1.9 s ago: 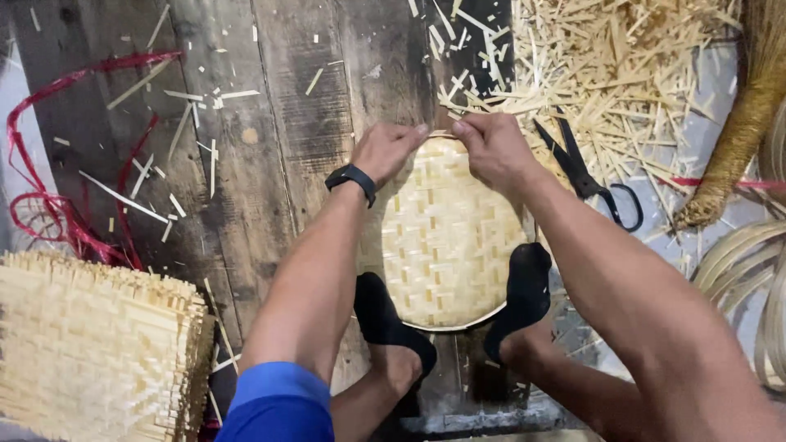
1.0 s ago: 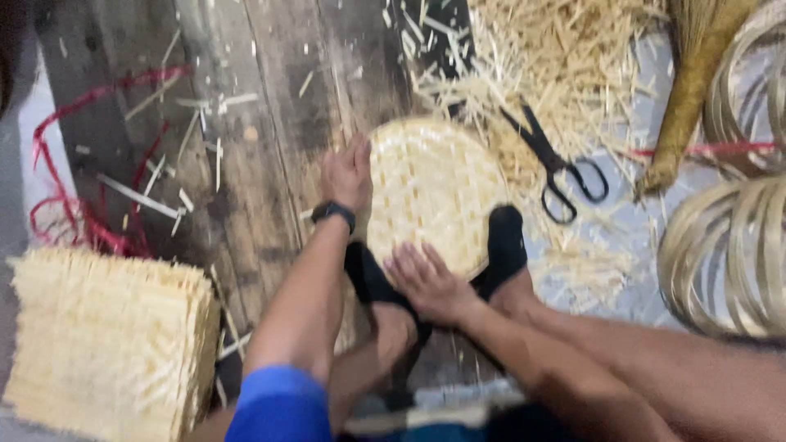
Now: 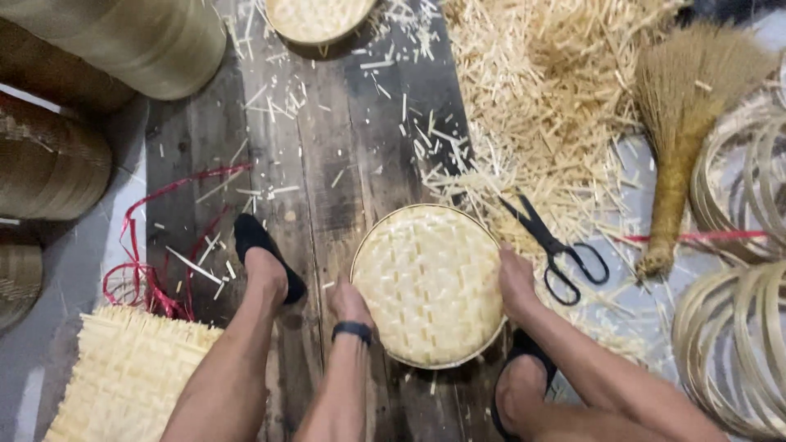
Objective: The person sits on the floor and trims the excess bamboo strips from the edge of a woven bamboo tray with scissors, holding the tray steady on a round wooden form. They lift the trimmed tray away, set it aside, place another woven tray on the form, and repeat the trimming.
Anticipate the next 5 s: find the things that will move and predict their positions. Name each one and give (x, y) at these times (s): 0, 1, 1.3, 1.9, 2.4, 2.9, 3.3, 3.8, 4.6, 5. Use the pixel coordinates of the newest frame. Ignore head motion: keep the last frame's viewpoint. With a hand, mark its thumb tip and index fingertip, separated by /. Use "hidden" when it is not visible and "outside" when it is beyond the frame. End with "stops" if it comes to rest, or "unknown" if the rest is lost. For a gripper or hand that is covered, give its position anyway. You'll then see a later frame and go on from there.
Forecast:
black scissors: (551, 247) (548, 244) (554, 266) (512, 237) (497, 232) (487, 230) (501, 233) (494, 230) (511, 236) (498, 233)
left hand: (338, 272)/(354, 276) (436, 253)/(402, 236) (478, 265)/(434, 221) (473, 287)/(459, 230) (463, 309)/(468, 250) (479, 275)/(428, 250) (474, 303)/(442, 260) (468, 323)/(450, 270) (456, 304)/(422, 250) (459, 309)/(442, 249)
right hand: (505, 245)/(488, 257) (563, 288)/(577, 262) (557, 285)/(569, 280) (528, 253)/(551, 243) (513, 247)/(536, 234) (507, 250)/(531, 236) (513, 251)/(544, 237) (503, 249)/(533, 235) (534, 246)/(554, 237) (529, 250)/(537, 243)

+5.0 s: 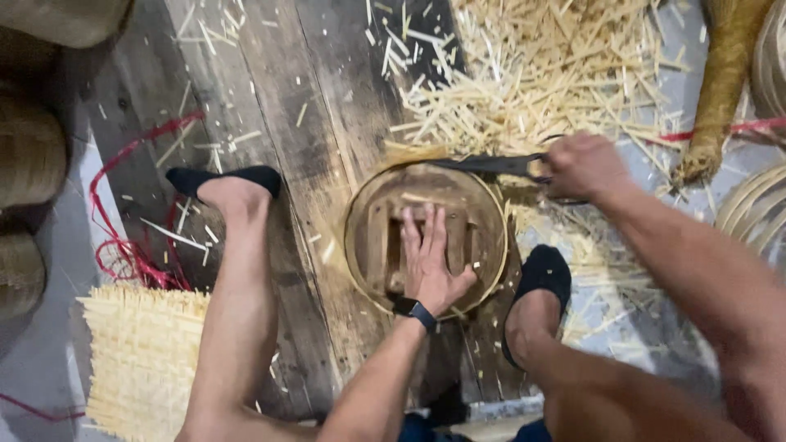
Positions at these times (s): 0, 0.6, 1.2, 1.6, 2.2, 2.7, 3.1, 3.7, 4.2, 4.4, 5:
black scissors: (511, 166) (525, 167) (498, 170) (521, 173) (493, 171) (514, 190) (527, 181) (514, 176) (512, 177) (499, 171) (562, 129)
left hand: (466, 270)/(439, 205) (449, 296)/(463, 225) (485, 250)/(426, 215) (464, 293)/(436, 225) (441, 305)/(452, 239) (434, 303)/(455, 248) (439, 302)/(456, 247) (422, 295)/(456, 268) (415, 298)/(441, 286) (419, 297)/(443, 287) (431, 180)/(426, 178)
right hand: (551, 184)/(561, 172) (555, 174)/(573, 160) (522, 189)/(551, 161) (554, 180)/(572, 167) (518, 187)/(543, 157) (533, 217)/(560, 183) (553, 196)/(579, 181) (533, 199)/(569, 170) (544, 181)/(566, 181) (520, 188)/(551, 170) (567, 178)/(598, 143)

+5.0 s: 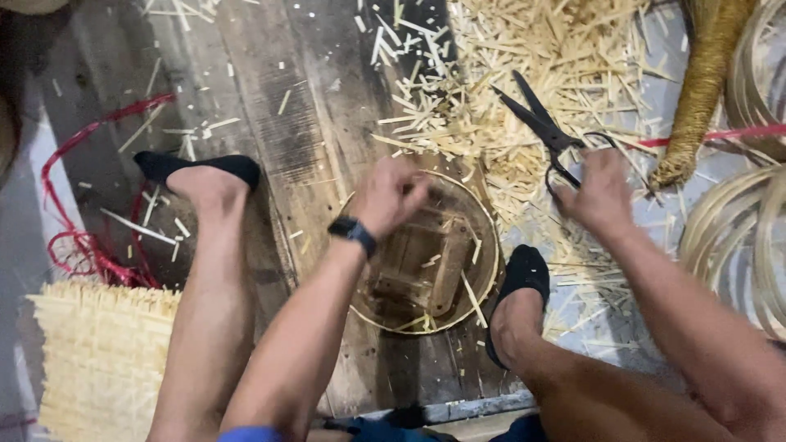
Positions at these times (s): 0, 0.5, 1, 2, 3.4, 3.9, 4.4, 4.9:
round wooden form: (420, 252) (420, 252) (420, 249) (411, 218) (460, 405) (419, 283) (394, 257) (390, 253)
round woven bamboo tray: (420, 252) (412, 247) (420, 248) (414, 209) outside hidden hidden hidden
woven bamboo mat: (104, 362) (104, 362) (104, 362) (104, 362) (104, 362) (138, 364) (66, 363) outside
left hand: (425, 182)/(419, 179) (446, 173)/(434, 169) (353, 200)/(349, 196) (390, 284)/(386, 286) (346, 190)/(329, 173) (220, 344)/(173, 336) (127, 353)/(134, 354) (31, 348)/(41, 351)
right hand: (555, 186)/(585, 154) (487, 232)/(495, 228) (492, 258)/(500, 257) (491, 239)/(500, 243) (570, 229)/(534, 198) (565, 173)/(522, 164) (516, 210)/(499, 214) (527, 205)/(514, 210)

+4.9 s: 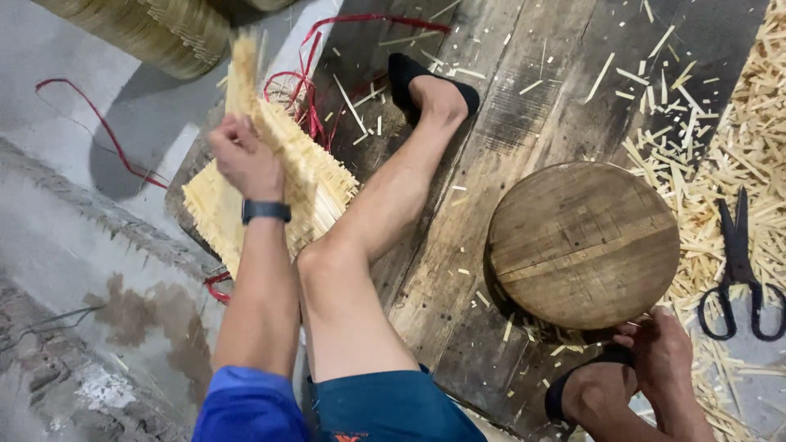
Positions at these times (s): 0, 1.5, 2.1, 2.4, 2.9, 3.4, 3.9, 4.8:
round wooden form: (585, 246) (574, 256) (602, 242) (602, 242) (602, 242) (602, 242) hidden hidden
woven bamboo mat: (246, 98) (271, 193) (150, 78) (576, 254) (568, 255) (633, 279) (576, 257) (564, 265)
left hand: (252, 125)/(251, 133) (342, 206)/(300, 176) (199, 146)/(188, 118) (526, 338)/(553, 323) (478, 226)/(464, 220) (583, 332)/(584, 331) (485, 240)/(471, 225) (498, 238)/(470, 194)
right hand: (660, 309)/(639, 306) (648, 324)/(628, 332) (717, 337)/(699, 340) (684, 288)/(652, 289) (645, 298)/(690, 291) (561, 306)/(574, 287) (564, 304)/(581, 265) outside

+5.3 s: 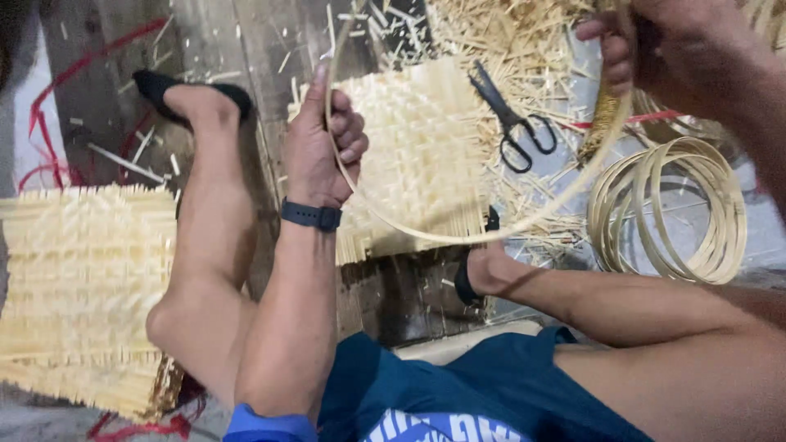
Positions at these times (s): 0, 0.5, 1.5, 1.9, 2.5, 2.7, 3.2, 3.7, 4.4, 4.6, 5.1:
woven bamboo mat: (399, 160) (399, 160) (399, 160) (399, 160) (378, 130) (379, 123) (385, 131) (387, 129) (390, 168) (390, 168) (382, 201)
thin bamboo hoop: (476, 104) (394, 152) (377, 158) (381, 168) (375, 127) (378, 121) (381, 119) (386, 123) (390, 169) (390, 169) (382, 203)
left hand: (313, 71)/(341, 101) (292, 141)/(304, 165) (311, 189)/(304, 178) (314, 191)/(308, 184) (348, 121)/(335, 106) (367, 95)/(368, 91) (374, 98)/(375, 113) (371, 90)/(367, 111) (285, 162)/(280, 154) (261, 166)/(271, 177) (291, 203)/(313, 206)
right hand: outside/(594, 39) (505, 92)/(516, 119) (452, 163)/(459, 157) (455, 166)/(462, 163) (374, 242)/(372, 193) (377, 243)/(367, 197) (400, 101)/(399, 105) (440, 103)/(443, 135) (482, 112)/(482, 129) (531, 48)/(543, 72) (451, 170)/(435, 186)

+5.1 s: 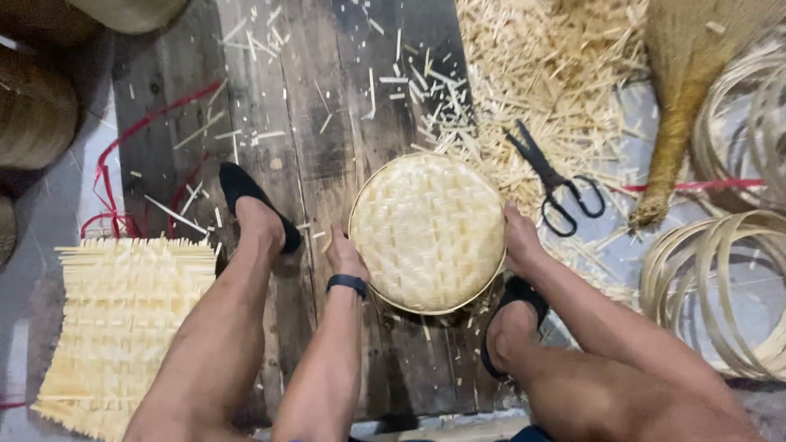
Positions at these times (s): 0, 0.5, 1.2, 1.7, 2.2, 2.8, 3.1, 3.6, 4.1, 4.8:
black scissors: (551, 179) (551, 179) (548, 172) (530, 221) (507, 177) (537, 183) (505, 172) (503, 174) (511, 179) (517, 185)
round wooden form: hidden (442, 209) (441, 222) (439, 219) (438, 210) (443, 212) (442, 212) (441, 212) (440, 218) (429, 221)
woven bamboo mat: (427, 233) (442, 208) (447, 214) (444, 211) (443, 202) (448, 201) (449, 201) (448, 202) (446, 209) (435, 213)
thin bamboo hoop: (427, 235) (443, 203) (447, 211) (444, 209) (443, 200) (448, 201) (449, 201) (448, 202) (446, 210) (435, 213)
left hand: (336, 222)/(357, 224) (374, 196)/(352, 191) (427, 167)/(418, 149) (476, 181)/(409, 175) (480, 185)/(407, 176) (488, 219)/(436, 168) (488, 221)/(438, 166) (479, 245)/(458, 174) (461, 265)/(472, 196) (472, 246)/(439, 200)
right hand: (506, 199)/(487, 213) (515, 184)/(507, 192) (557, 221)/(575, 194) (531, 241)/(557, 239) (526, 199)/(556, 190) (561, 198)/(575, 194) (528, 192)/(548, 182) (530, 186)/(545, 179) (532, 184)/(555, 190) (541, 200)/(565, 193)

